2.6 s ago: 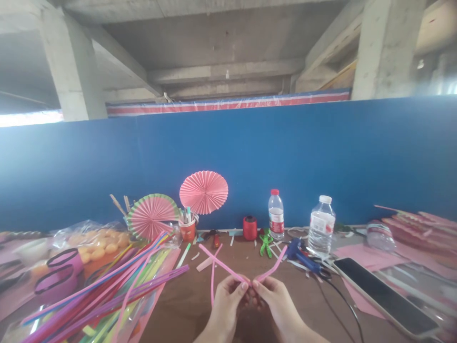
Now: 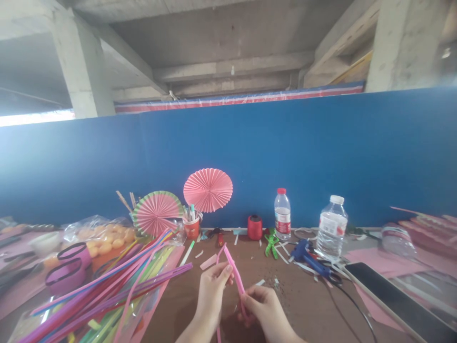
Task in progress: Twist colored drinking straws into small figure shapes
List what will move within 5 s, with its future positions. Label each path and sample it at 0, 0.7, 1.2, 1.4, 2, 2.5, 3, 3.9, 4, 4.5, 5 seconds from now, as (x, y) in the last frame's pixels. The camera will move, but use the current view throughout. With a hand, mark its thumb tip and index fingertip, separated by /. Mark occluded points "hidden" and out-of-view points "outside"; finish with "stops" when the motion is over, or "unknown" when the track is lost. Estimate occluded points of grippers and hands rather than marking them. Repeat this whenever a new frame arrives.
pink drinking straw: (241, 289) (238, 292) (239, 293) (238, 293) (235, 287) (246, 309) (245, 312) (253, 272) (254, 273) (255, 271) (252, 266)
left hand: (233, 265)/(236, 272) (232, 266)/(233, 267) (235, 268)/(235, 270) (233, 267)/(233, 271) (225, 264)/(223, 264) (250, 290)/(244, 291) (252, 288)/(245, 295) (233, 285)/(238, 291) (233, 286)/(239, 291) (245, 282)/(246, 294) (239, 275)/(238, 276)
right hand: (241, 293)/(242, 306) (240, 297)/(243, 317) (240, 299)/(243, 320) (239, 299)/(241, 316) (244, 310)/(240, 307) (251, 274)/(245, 281) (248, 282)/(247, 292) (269, 256)/(269, 259) (270, 255)/(270, 258) (276, 250)/(276, 252) (275, 252)/(276, 253)

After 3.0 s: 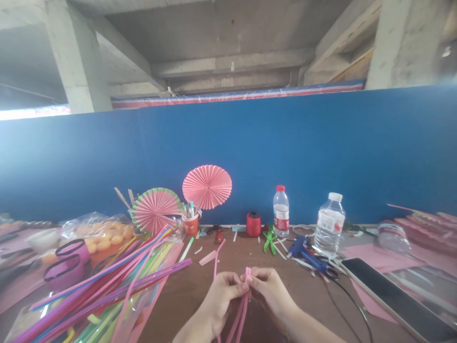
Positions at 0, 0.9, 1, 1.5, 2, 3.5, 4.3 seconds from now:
pink drinking straw: (243, 307) (251, 268) (252, 268) (253, 267) (250, 262) (249, 262) (249, 265)
left hand: (250, 283)/(243, 290) (231, 281)/(236, 287) (231, 282)/(237, 286) (243, 277)/(244, 289) (237, 271)/(236, 272) (237, 274)/(241, 269) (239, 276)/(240, 267)
right hand: (246, 277)/(245, 287) (268, 252)/(267, 255) (269, 251)/(268, 254) (274, 247)/(274, 248) (273, 248)/(274, 249) stops

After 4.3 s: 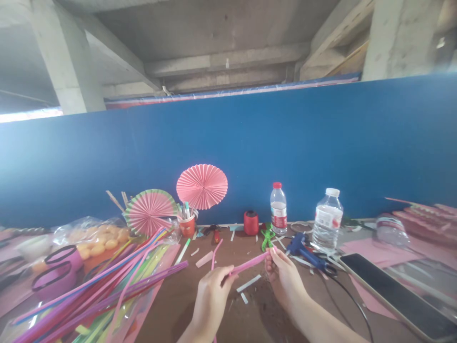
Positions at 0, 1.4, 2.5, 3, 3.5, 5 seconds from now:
pink drinking straw: (246, 266) (249, 266) (193, 249) (194, 253) (211, 258) (218, 260)
pink drinking straw: (213, 262) (213, 262) (213, 262) (216, 302) (237, 270) (234, 273)
left hand: (236, 277)/(236, 269) (235, 278)/(239, 279) (202, 253)/(203, 253) (200, 253)/(202, 255) (210, 254)/(212, 258) (222, 260)/(223, 261)
right hand: (270, 249)/(271, 251) (272, 248)/(273, 249) (242, 296)/(232, 298) (219, 274)/(215, 272) (238, 255)/(233, 253) (231, 265)/(226, 265)

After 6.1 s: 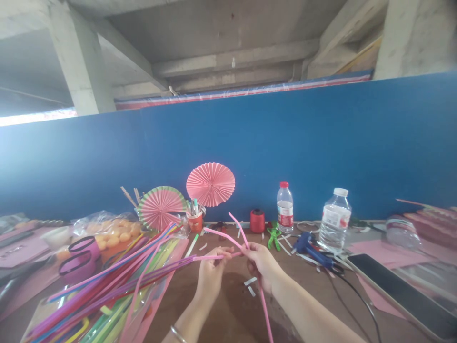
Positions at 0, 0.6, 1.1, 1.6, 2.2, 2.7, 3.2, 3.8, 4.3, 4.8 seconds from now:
pink drinking straw: (234, 253) (227, 250) (230, 255) (228, 255) (226, 252) (224, 250) (219, 247) (220, 246) (215, 256) (192, 292)
pink drinking straw: (256, 272) (241, 243) (242, 249) (243, 258) (234, 258) (235, 263) (237, 251) (236, 256) (233, 256) (251, 246)
left hand: (228, 255)/(231, 258) (224, 249)/(228, 251) (227, 254)/(231, 255) (234, 262)/(238, 267) (229, 255)/(231, 261) (226, 251)/(227, 260) (225, 247)/(225, 249) (218, 244)/(217, 244) (207, 244)/(188, 241) (231, 260)/(236, 258)
right hand: (241, 247)/(241, 251) (245, 244)/(237, 242) (243, 248)/(231, 244) (242, 257)/(235, 259) (245, 267)/(234, 261) (242, 271)/(234, 270) (230, 267)/(234, 248) (237, 262)/(239, 242) (239, 260)/(235, 253) (240, 257)/(235, 260)

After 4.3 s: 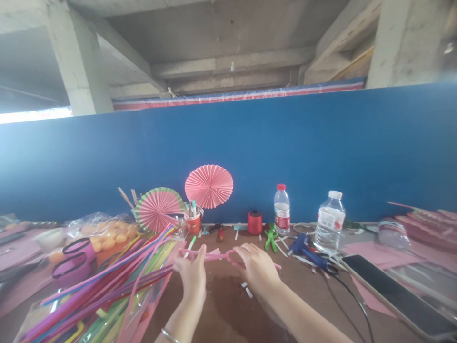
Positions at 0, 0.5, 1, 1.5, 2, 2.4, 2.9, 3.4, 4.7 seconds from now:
pink drinking straw: (213, 257) (190, 294) (199, 297) (208, 299) (218, 303) (217, 307) (210, 315) (208, 320) (211, 313)
pink drinking straw: (231, 257) (249, 248) (229, 258) (229, 260) (228, 254) (227, 258) (229, 257) (235, 245) (242, 245)
left hand: (206, 245)/(186, 243) (230, 262)/(234, 260) (227, 251)/(227, 265) (226, 251)/(229, 262) (226, 250)/(228, 257) (225, 251)/(228, 260) (230, 253)/(234, 259) (234, 259)/(235, 270) (235, 257)/(236, 268)
right hand: (237, 261)/(233, 254) (238, 259)/(233, 262) (235, 245)/(233, 246) (243, 238)/(236, 248) (230, 256)/(229, 256) (235, 258)/(231, 261) (237, 252)/(237, 258) (236, 251)/(237, 257) (243, 238)/(242, 245)

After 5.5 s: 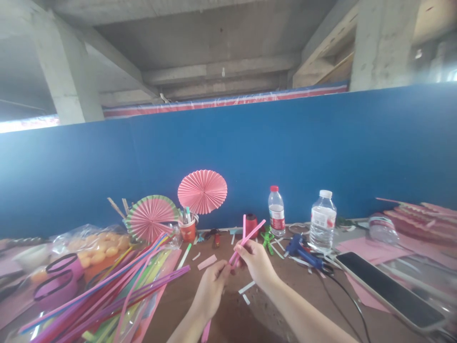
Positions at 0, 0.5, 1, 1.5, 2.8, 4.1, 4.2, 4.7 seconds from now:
pink drinking straw: (206, 331) (205, 332) hidden hidden (191, 318) (214, 327) (215, 326) (217, 317)
left hand: (231, 263)/(234, 275) (231, 266)/(232, 281) (231, 271)/(235, 274) (228, 267)/(230, 282) (232, 274)/(232, 289) (230, 264)/(232, 274) stops
right hand: (237, 244)/(236, 251) (240, 242)/(240, 250) (242, 240)/(242, 250) (242, 240)/(242, 248) (255, 232)/(253, 239) (245, 236)/(242, 244) (244, 236)/(240, 245) (238, 259)/(226, 255)

